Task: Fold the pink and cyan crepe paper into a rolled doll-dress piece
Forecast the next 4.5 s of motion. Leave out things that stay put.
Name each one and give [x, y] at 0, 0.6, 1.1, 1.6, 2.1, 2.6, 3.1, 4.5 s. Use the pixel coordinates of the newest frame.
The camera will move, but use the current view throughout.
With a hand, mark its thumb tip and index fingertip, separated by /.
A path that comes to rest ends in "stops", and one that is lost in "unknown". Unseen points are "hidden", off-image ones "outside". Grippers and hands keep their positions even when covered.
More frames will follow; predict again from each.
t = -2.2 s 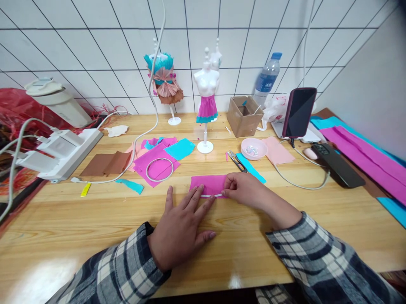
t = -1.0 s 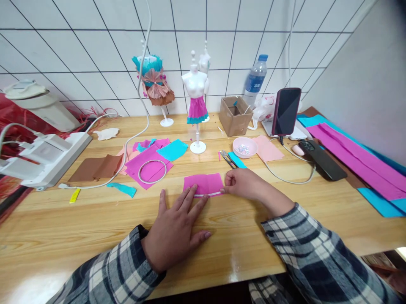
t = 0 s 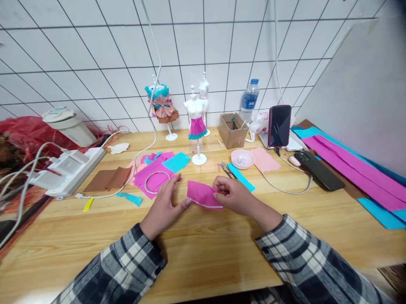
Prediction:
pink crepe paper rectangle: [204, 194] [199, 190] [199, 188] [198, 186] [198, 184] [203, 181] [205, 180] [204, 185]
white tape backing strip: [204, 205] [201, 204] [202, 199] [202, 197] [204, 195] [207, 192] hidden hidden
left hand: [191, 198]/[182, 175] [194, 203]/[194, 195] [196, 206]/[193, 190] [196, 204]/[193, 189] [199, 203]/[194, 187] [198, 203]/[197, 206] [209, 193]/[207, 199] [206, 197]/[208, 203]
right hand: [214, 198]/[217, 195] [209, 196]/[211, 178] [209, 197]/[210, 177] [207, 195]/[209, 175] [205, 191]/[207, 170] [209, 186]/[215, 163] [209, 193]/[206, 195] [207, 196]/[204, 197]

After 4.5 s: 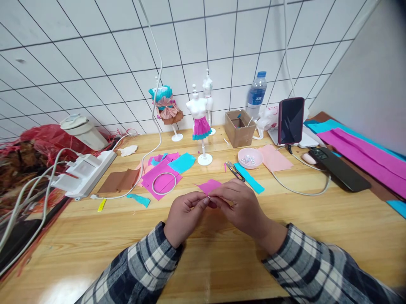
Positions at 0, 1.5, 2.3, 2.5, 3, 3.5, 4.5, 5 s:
pink crepe paper rectangle: [210, 187] [209, 186] [210, 188] [209, 185] [182, 167] [164, 164] [171, 169] [176, 174]
white tape backing strip: hidden hidden hidden [216, 192] [212, 181] [206, 177] hidden hidden
left hand: [211, 200]/[214, 205] [208, 200]/[212, 205] [210, 203]/[214, 205] [208, 202]/[211, 200] [172, 182]/[173, 180] [145, 178]/[142, 162] [156, 178]/[152, 172] [161, 184]/[156, 178]
right hand: [213, 198]/[210, 199] [213, 200]/[211, 201] [214, 199]/[215, 202] [217, 190]/[219, 194] [225, 181]/[227, 184] [227, 177]/[231, 180] [240, 116]/[242, 118] [215, 169]/[205, 176]

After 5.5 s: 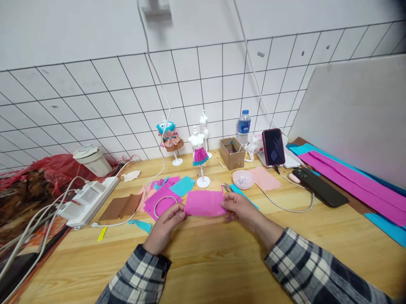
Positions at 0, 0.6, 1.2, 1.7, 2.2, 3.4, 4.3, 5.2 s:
pink crepe paper rectangle: [205, 203] [213, 220] stops
cyan crepe paper strip: [242, 196] [242, 196] [239, 234] [205, 266] [219, 256] [207, 237] [205, 243] [206, 244]
left hand: [186, 212]/[188, 214] [204, 225]/[207, 226] [212, 268]/[206, 204] [187, 212]/[204, 208] [207, 259]/[207, 268] [201, 233]/[203, 230] [197, 234]/[204, 229] [199, 242]/[202, 229]
right hand: [217, 205]/[223, 205] [248, 196]/[251, 203] [238, 243]/[245, 244] [228, 252]/[222, 247] [233, 250]/[219, 239] [206, 236]/[207, 238] [204, 238]/[207, 244] [203, 242]/[208, 246]

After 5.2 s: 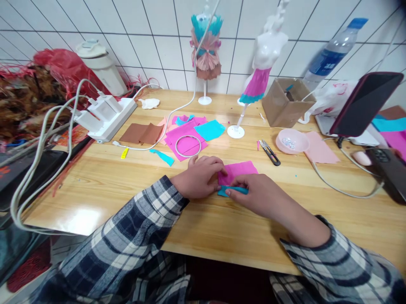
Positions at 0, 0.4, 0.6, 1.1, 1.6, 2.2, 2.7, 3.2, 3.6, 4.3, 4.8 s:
cyan crepe paper strip: [231, 192] [234, 191] [235, 188] [233, 193] [241, 183] [239, 186] [238, 184] [239, 182] [239, 182] [239, 182] [232, 183]
left hand: [220, 188]/[225, 177] [218, 187]/[229, 175] [217, 187]/[229, 177] [224, 174]/[231, 170] [222, 181]/[217, 185] [221, 181]/[217, 185] [222, 180]/[216, 185] stops
right hand: [227, 190]/[230, 194] [243, 186]/[243, 186] [244, 183]/[241, 181] [241, 186]/[241, 188] [261, 181]/[259, 182] [259, 180]/[260, 180] [259, 179]/[262, 176] [258, 179]/[261, 176] [258, 179]/[261, 177] [259, 180]/[263, 178] [249, 183]/[235, 184]

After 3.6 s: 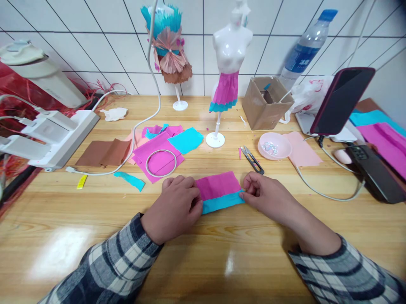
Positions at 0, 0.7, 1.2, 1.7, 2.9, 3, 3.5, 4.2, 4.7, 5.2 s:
pink crepe paper rectangle: [217, 185] [217, 185] [214, 185] [213, 185] [216, 185] [216, 185] [216, 183] [212, 198] [215, 196] [222, 213]
cyan crepe paper strip: [222, 202] [222, 202] [214, 205] [208, 207] [202, 207] [203, 207] [209, 202] [213, 179] [215, 178] [221, 192]
left hand: [201, 200]/[194, 208] [201, 200]/[195, 206] [201, 201]/[195, 206] [201, 202]/[194, 206] [194, 197]/[186, 192] [196, 200]/[188, 193] [205, 237]/[214, 186] [195, 182]/[190, 189] [196, 184]/[193, 188] [207, 197]/[191, 155]
right hand: [243, 195]/[246, 192] [244, 195]/[248, 193] [233, 203]/[218, 205] [220, 208]/[210, 208] [212, 204]/[203, 204] [212, 205]/[205, 205] [223, 199]/[225, 201] [238, 194]/[238, 187] [236, 190]/[236, 179] [236, 198]/[233, 189]

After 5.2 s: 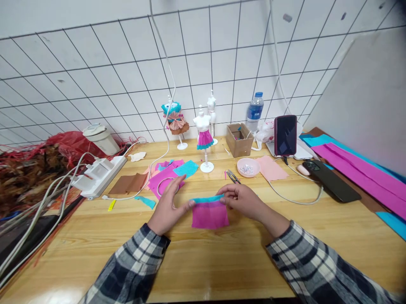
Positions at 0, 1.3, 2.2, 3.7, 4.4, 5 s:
pink crepe paper rectangle: [210, 215] [208, 213] [204, 214] [202, 215] [195, 212] [192, 216]
cyan crepe paper strip: [208, 199] [195, 210] [197, 196] [192, 197] [193, 193] [194, 190]
black thread snips: [233, 178] [232, 175] [228, 187] [229, 198] [219, 202] [213, 210]
left hand: [198, 201]/[189, 177] [208, 198]/[209, 204] [209, 195]/[207, 203] [203, 195]/[204, 200] [210, 201]/[213, 199] [211, 207]/[212, 214]
right hand: [218, 202]/[218, 198] [232, 180]/[236, 178] [232, 189]/[226, 185] [220, 203]/[218, 200] [222, 204]/[218, 201] [221, 209]/[216, 212]

